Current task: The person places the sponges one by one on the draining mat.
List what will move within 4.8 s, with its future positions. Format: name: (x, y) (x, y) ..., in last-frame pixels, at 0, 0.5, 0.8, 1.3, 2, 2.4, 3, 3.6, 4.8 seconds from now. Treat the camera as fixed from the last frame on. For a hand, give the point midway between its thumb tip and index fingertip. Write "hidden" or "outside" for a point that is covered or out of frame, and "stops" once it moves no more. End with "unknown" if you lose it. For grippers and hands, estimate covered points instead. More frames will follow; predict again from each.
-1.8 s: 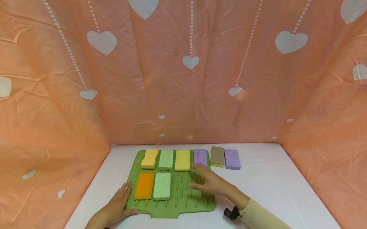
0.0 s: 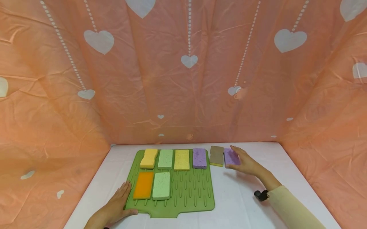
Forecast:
purple sponge: (231, 157) (231, 157) (231, 157) (232, 158) (231, 158) (233, 159) (232, 158) (222, 161) (199, 173)
right hand: (227, 157) (229, 157) (229, 158) (230, 159) (231, 159) (233, 160) (233, 159) (223, 162) (199, 175)

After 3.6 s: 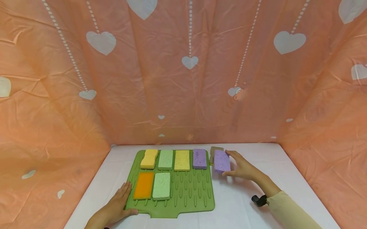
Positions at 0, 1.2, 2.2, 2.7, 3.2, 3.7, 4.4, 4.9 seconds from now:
purple sponge: (222, 161) (199, 173) (185, 183) stops
right hand: (223, 163) (199, 175) (185, 183) (182, 184) (182, 185) (185, 180) (200, 166) (212, 158)

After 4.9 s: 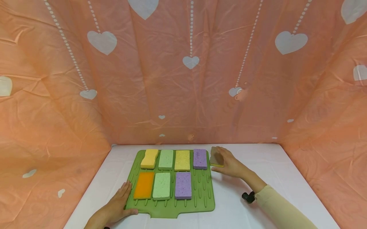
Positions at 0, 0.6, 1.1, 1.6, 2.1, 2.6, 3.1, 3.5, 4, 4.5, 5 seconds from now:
gray-brown and yellow scouring sponge: (217, 156) (217, 156) (217, 156) (217, 156) (218, 156) (218, 157) (219, 158) (218, 161) (211, 170) (207, 177) (204, 183)
right hand: (212, 158) (218, 157) (219, 157) (218, 156) (218, 156) (218, 157) (220, 158) (218, 161) (211, 170) (208, 177) (204, 181)

